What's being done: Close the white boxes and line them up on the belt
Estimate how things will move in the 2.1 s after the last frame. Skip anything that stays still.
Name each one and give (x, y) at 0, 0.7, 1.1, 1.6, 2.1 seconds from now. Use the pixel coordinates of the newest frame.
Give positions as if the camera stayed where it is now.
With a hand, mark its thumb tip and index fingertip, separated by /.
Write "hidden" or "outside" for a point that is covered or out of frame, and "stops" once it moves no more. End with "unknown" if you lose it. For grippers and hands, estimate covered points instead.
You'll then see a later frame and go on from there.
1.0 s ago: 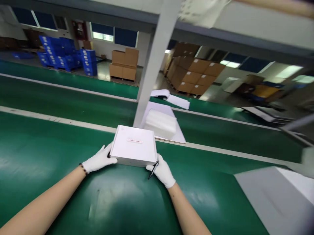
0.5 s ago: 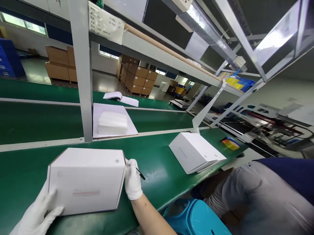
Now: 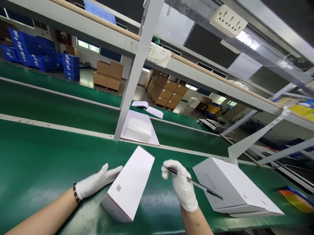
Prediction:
white cardboard box: (130, 169) (128, 181) (128, 178) (183, 178) (213, 178)
black marker pen: (194, 183) (159, 146) (157, 146) (224, 215) (167, 174)
right hand: (180, 166)/(165, 165) (145, 144)/(149, 154) (145, 145)/(149, 155) (209, 195)/(193, 204) (162, 159)/(155, 160)

